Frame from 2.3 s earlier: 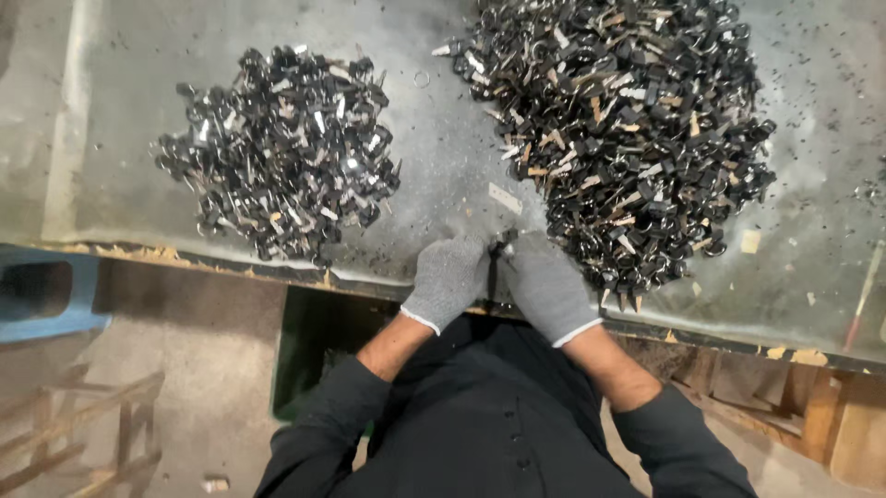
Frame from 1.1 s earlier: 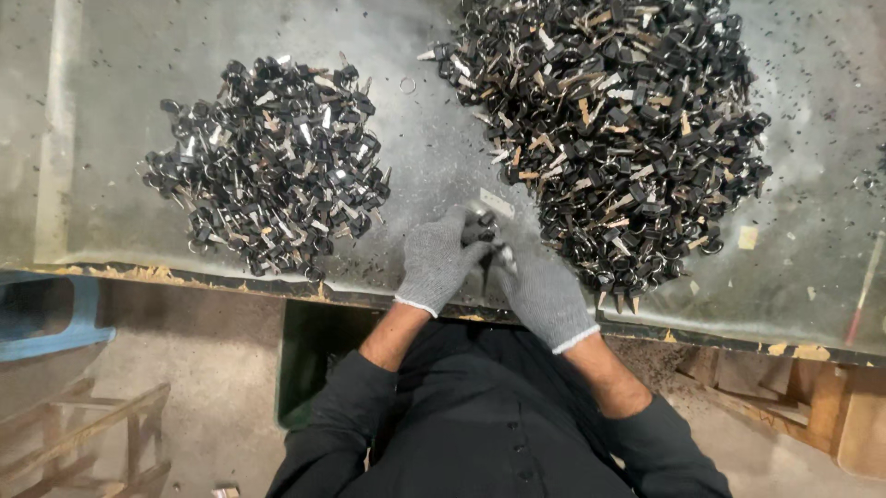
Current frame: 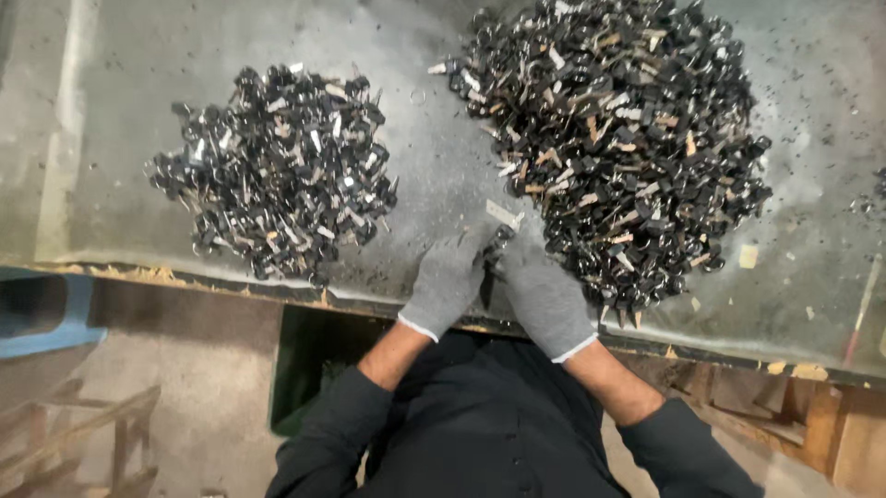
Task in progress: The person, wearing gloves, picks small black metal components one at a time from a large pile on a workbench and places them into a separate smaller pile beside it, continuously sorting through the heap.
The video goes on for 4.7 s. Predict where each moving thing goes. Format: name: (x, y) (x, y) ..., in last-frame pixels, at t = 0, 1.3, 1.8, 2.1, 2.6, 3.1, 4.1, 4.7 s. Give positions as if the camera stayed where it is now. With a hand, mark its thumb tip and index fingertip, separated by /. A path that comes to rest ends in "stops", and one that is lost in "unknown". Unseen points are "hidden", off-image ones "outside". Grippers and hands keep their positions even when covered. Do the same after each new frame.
small metal hand tool: hidden (521, 269) (529, 292) (540, 278) (515, 271) (517, 276) (521, 267) (519, 281)
black-headed keys on a ring: (501, 238) (399, 209) (401, 222) stops
black-headed keys on a ring: hidden hidden (517, 228) (529, 280) (511, 259) (505, 252) (512, 256) (514, 269)
left hand: (477, 256)/(488, 227) (448, 226)/(448, 221) (510, 240)/(510, 216) (522, 279)/(536, 255) (497, 280)/(500, 261) (501, 276)/(502, 262) (502, 275)/(510, 253) (505, 284)/(513, 261)
right hand: (509, 271)/(514, 253) (519, 280)/(534, 256) (528, 301)/(534, 272) (535, 311)/(542, 296) (517, 291)/(526, 274) (524, 285)/(526, 260) (525, 286)/(535, 262) (526, 294)/(532, 271)

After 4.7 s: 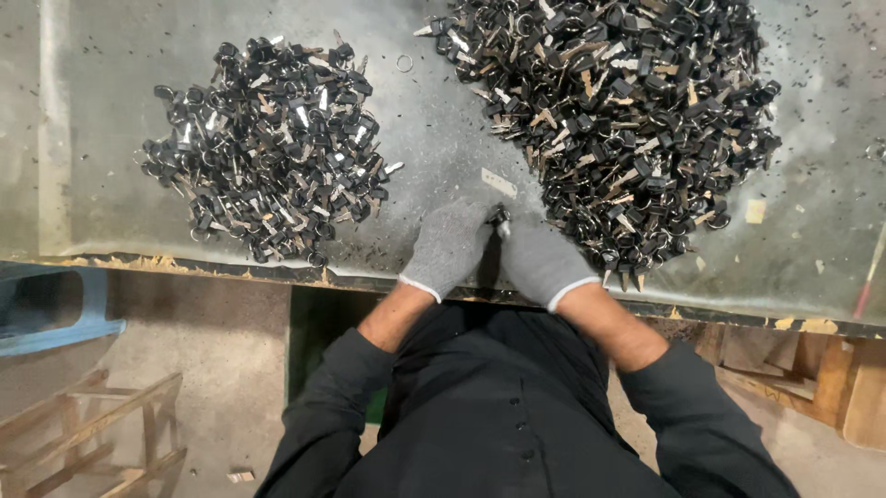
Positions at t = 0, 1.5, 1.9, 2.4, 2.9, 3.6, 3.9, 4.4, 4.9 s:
left hand: (488, 231)/(496, 206) (480, 228)/(482, 218) (483, 228)/(483, 221) (482, 232)/(484, 220) (474, 235)/(481, 204) (479, 240)/(474, 235) (482, 241)/(478, 235) (484, 238)/(476, 235) (479, 238)/(480, 227)
right hand: (511, 242)/(517, 218) (509, 238)/(515, 221) (509, 233)/(517, 209) (499, 236)/(507, 201) (503, 236)/(507, 201) (510, 246)/(515, 234) (503, 244)/(516, 230) (502, 242)/(515, 232) (504, 245)/(512, 222)

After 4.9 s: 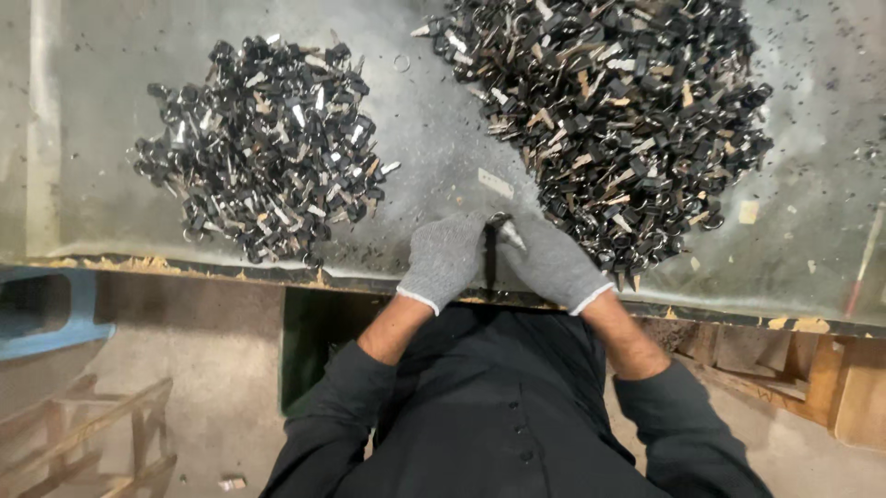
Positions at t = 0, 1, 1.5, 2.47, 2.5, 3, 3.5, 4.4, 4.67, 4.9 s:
small metal hand tool: (512, 235) (511, 231) (505, 228) (514, 238) (513, 239) (508, 231) (513, 235) (513, 262) (522, 241) (519, 246)
black-headed keys on a ring: hidden hidden hidden hidden hidden hidden hidden (517, 203) (520, 230) (510, 220)
left hand: (479, 239)/(480, 228) (486, 232)/(486, 213) (482, 234)/(485, 221) (483, 242)/(478, 236) (483, 241)/(478, 237) (490, 237)/(488, 231) (510, 134)/(506, 125) (513, 215)/(513, 194) (511, 243)/(518, 227) (491, 240)/(488, 221)
right hand: (505, 246)/(512, 223) (509, 241)/(518, 219) (508, 240)/(516, 221) (508, 249)/(521, 232) (507, 249)/(521, 230) (510, 241)/(524, 223) (510, 249)/(524, 235) (516, 278)/(524, 235) (525, 259)/(533, 243) (517, 250)/(528, 225)

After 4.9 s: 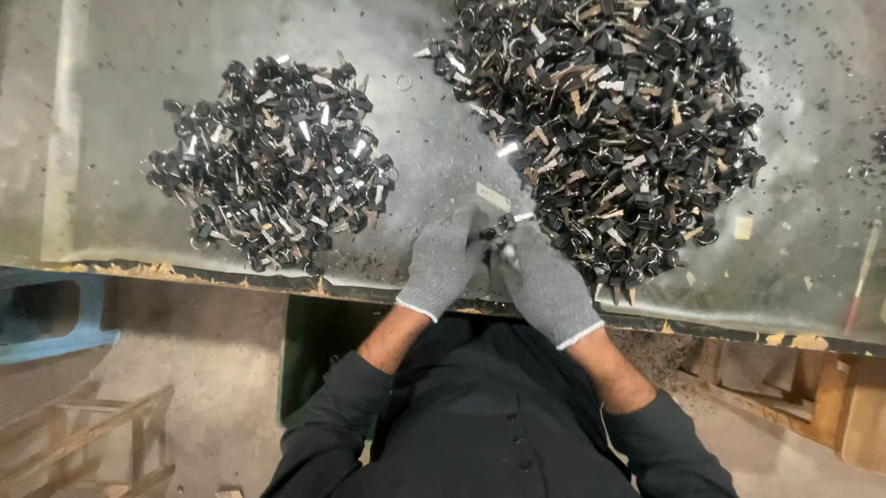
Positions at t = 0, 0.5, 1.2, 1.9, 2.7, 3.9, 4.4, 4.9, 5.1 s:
small metal hand tool: (508, 253) (514, 234) (506, 232) (502, 242) (523, 249) (498, 239) (503, 243) (508, 248) (497, 247)
left hand: (482, 247)/(479, 229) (480, 250)/(485, 223) (479, 247)/(480, 216) (479, 253)/(475, 248) (485, 246)/(478, 234) (478, 243)/(486, 224) (477, 249)/(489, 227) (481, 249)/(473, 245) (480, 253)/(483, 245)
right hand: (506, 257)/(518, 233) (506, 249)/(517, 247) (502, 245)/(512, 228) (505, 249)/(511, 223) (516, 265)/(534, 244) (507, 243)/(515, 220) (503, 253)/(508, 231) (513, 261)/(523, 231) (510, 253)/(514, 230)

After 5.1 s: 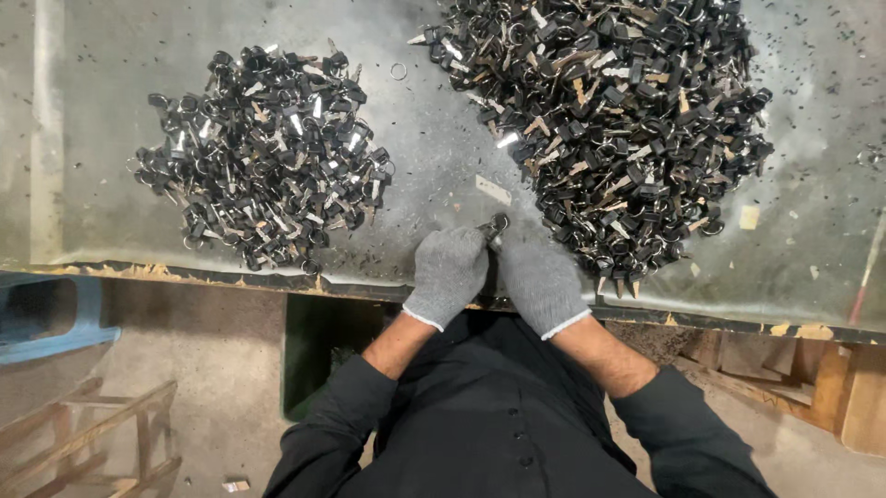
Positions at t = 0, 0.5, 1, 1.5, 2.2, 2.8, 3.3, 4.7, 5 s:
small metal hand tool: (497, 241) (511, 243) (508, 267) (514, 250) (503, 243) (510, 255) (509, 242) hidden hidden
black-headed keys on a ring: (496, 225) (423, 197) (396, 170) stops
black-headed keys on a ring: hidden hidden (488, 191) (495, 239) (498, 237) (500, 237) (495, 231) (491, 232) (496, 227)
left hand: (479, 247)/(482, 239) (442, 205)/(436, 207) (497, 195)/(501, 173) (490, 250)/(485, 228) (485, 251)/(491, 241) (498, 242)/(512, 221) (483, 246)/(484, 233) (475, 247)/(484, 225) (476, 251)/(488, 225)
right hand: (511, 247)/(514, 223) (507, 255)/(518, 230) (511, 275)/(523, 237) (508, 262)/(525, 239) (513, 256)/(522, 239) (504, 267)/(518, 257) (500, 253)/(511, 233) (505, 257)/(519, 222) (498, 250)/(511, 243)

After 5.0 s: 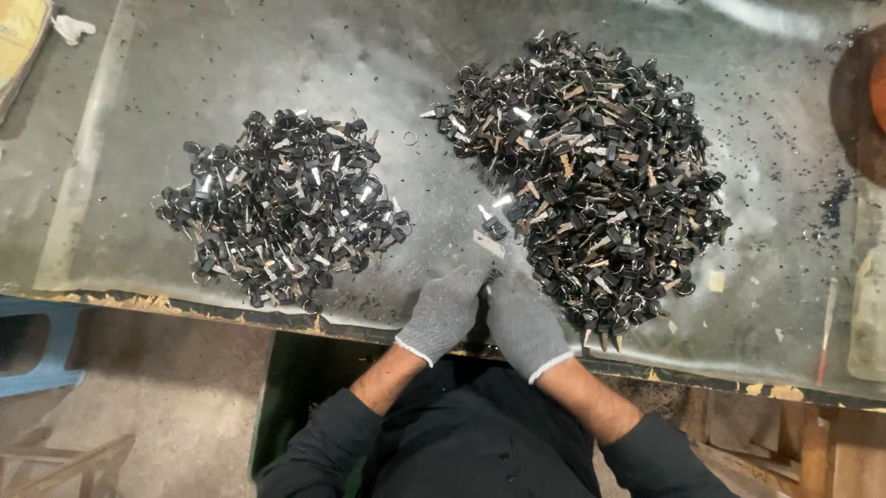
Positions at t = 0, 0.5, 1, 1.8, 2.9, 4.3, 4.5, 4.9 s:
left hand: (471, 296)/(484, 273) (473, 289)/(465, 287) (476, 302)/(472, 297) (475, 298)/(466, 297) (475, 293)/(478, 285) (477, 297)/(484, 286) (475, 296)/(479, 281) (473, 301)/(480, 276)
right hand: (493, 297)/(504, 291) (500, 302)/(512, 266) (498, 304)/(502, 296) (509, 307)/(513, 293) (498, 302)/(499, 269) (505, 297)/(501, 260) (503, 303)/(503, 277) (493, 297)/(498, 260)

